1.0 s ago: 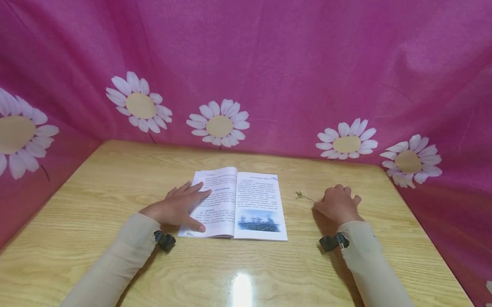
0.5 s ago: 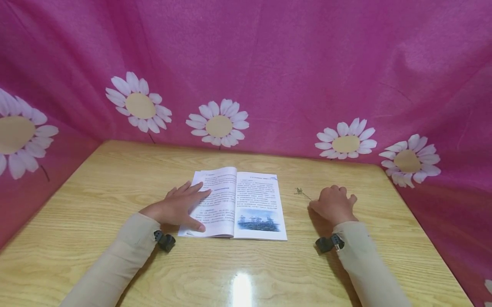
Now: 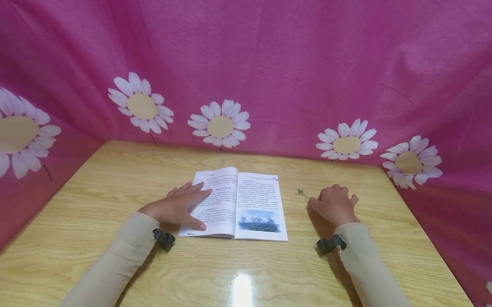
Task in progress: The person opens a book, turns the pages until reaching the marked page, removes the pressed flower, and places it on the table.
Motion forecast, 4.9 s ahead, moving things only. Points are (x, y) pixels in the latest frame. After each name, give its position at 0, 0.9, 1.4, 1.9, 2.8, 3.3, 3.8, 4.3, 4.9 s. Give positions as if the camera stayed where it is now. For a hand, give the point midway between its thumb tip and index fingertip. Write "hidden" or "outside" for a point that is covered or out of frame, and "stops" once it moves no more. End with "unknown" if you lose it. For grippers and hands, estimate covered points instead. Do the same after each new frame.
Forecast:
red paperback book: (236, 206) (236, 205) (238, 204) (243, 204) (261, 209) stops
left hand: (214, 206) (217, 196) (217, 182) (231, 168) (285, 188) (294, 204) (284, 207) (256, 215) (254, 216)
right hand: (315, 201) (274, 209) (274, 209) (275, 210) (294, 197) (300, 195) (295, 196) (270, 209) (266, 213)

